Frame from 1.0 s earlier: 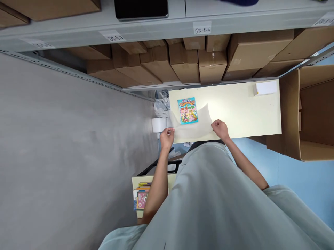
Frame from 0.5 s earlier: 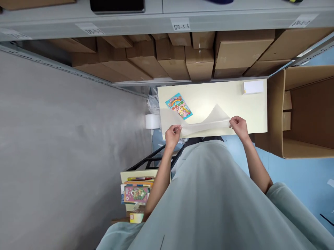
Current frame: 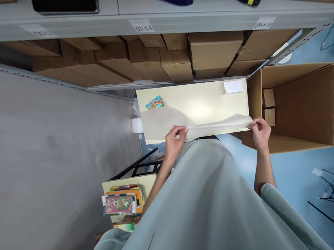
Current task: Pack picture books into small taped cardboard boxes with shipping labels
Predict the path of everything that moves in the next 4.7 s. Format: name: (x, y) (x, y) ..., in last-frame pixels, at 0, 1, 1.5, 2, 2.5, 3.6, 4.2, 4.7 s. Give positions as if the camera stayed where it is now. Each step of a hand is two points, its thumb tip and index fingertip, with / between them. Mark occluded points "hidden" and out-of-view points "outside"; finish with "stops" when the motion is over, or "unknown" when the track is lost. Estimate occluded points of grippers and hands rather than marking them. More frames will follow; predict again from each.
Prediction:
colorful turquoise picture book: (159, 109) (159, 109) (159, 108) (153, 102) (152, 100) (152, 100) (152, 101) (160, 95)
translucent white wrapping sheet: (211, 128) (209, 121) (196, 123) stops
left hand: (186, 129)/(187, 130) (178, 121)/(178, 118) (168, 113)/(162, 106) (159, 108)/(159, 102) (185, 132)/(181, 122) (190, 128)/(181, 120) (145, 109)/(143, 107) (147, 100)/(148, 96)
right hand: (250, 124)/(251, 125) (247, 120)/(246, 119) (215, 123)/(222, 117) (213, 124)/(222, 118) (211, 123)/(223, 116) (200, 122)/(205, 109) (151, 114)/(157, 108) (160, 104)/(167, 102)

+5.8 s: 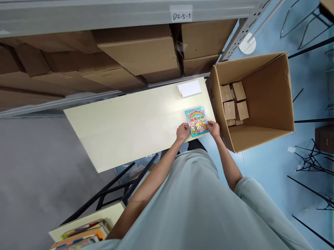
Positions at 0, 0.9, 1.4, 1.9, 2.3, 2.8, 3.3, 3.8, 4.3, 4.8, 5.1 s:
colorful turquoise picture book: (197, 122) (198, 121) (199, 121) (191, 123) (179, 126) (178, 126) (179, 126) (172, 130) (154, 133) (157, 134) (157, 135)
translucent white wrapping sheet: (164, 134) (164, 134) (169, 131) (166, 131) (166, 131) (168, 131) (172, 129) (165, 131) (153, 134) (154, 136) (155, 136)
left hand: (189, 128)/(189, 127) (191, 129)/(190, 124) (196, 133)/(195, 125) (190, 125)/(193, 126) (175, 129)/(173, 129) (168, 130)/(169, 130) (168, 131)/(166, 126) (170, 131)/(169, 124) (150, 139)/(154, 138) stops
right hand: (205, 124)/(205, 124) (210, 120)/(209, 121) (209, 120)/(209, 121) (193, 125)/(196, 124) (181, 136)/(182, 131) (185, 126)/(189, 124) unknown

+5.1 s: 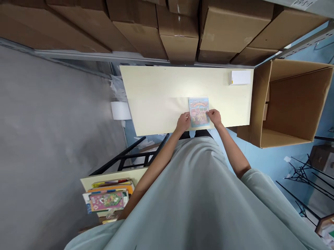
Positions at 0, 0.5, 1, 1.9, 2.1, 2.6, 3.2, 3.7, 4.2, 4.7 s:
colorful turquoise picture book: (199, 112) (201, 111) (214, 107) stops
translucent white wrapping sheet: (196, 113) (199, 112) (212, 107) stops
black and yellow utility knife: hidden hidden outside outside outside outside (225, 83) (209, 99) stops
left hand: (189, 117)/(191, 113) (194, 116)/(193, 112) (207, 114)/(206, 109) (229, 27)/(233, 18) outside outside (197, 92)/(200, 93) (196, 94)/(194, 98) stops
right hand: (207, 112)/(209, 113) (208, 111)/(210, 111) (221, 108)/(221, 108) (264, 21)/(259, 21) outside outside (224, 91)/(225, 84) (210, 104)/(210, 95) stops

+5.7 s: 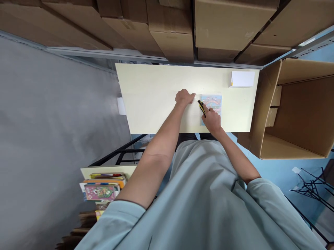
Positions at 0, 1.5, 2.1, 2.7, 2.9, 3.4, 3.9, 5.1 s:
black and yellow utility knife: (202, 108) (201, 114) (199, 130) (207, 140) (219, 122) outside outside outside
left hand: (194, 96)/(191, 99) (197, 102)/(191, 100) (197, 102)/(191, 102) (198, 109)/(197, 107) (206, 102)/(209, 99) outside (210, 60)/(218, 60) (203, 113)/(201, 110)
right hand: (205, 115)/(204, 104) (201, 122)/(203, 112) (199, 139)/(200, 128) (208, 145)/(210, 134) (219, 128)/(223, 120) outside outside (218, 112)/(217, 112)

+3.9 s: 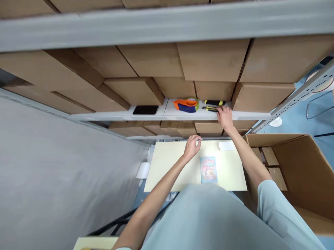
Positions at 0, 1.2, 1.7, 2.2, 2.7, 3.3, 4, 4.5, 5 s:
colorful turquoise picture book: (209, 170) (211, 170) (198, 172) (178, 173) (165, 170) (167, 167) (165, 159) stops
translucent white wrapping sheet: (207, 170) (210, 170) (197, 171) (179, 172) (166, 169) (167, 167) (165, 159) stops
left hand: (199, 142)/(202, 141) (203, 171)/(202, 169) (181, 162)/(194, 169) (164, 175)/(171, 171) (157, 172)/(158, 171) (159, 171)/(159, 168) (153, 165)/(154, 163) (155, 162)/(156, 159) (155, 162)/(154, 160)
right hand: (217, 113)/(216, 109) (212, 168)/(213, 169) (200, 172)/(201, 170) (174, 174)/(179, 171) (162, 172)/(163, 170) (161, 172)/(162, 172) (158, 160)/(165, 162) (165, 157)/(168, 159) (163, 159)/(165, 159)

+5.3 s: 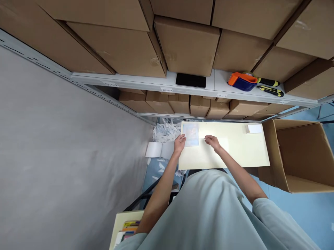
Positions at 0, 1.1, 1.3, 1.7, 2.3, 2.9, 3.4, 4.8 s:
left hand: (187, 137)/(185, 136) (199, 198)/(198, 195) (191, 245)/(189, 233) unknown
right hand: (204, 137)/(205, 138) (210, 179)/(205, 175) (201, 218)/(194, 205) outside unknown

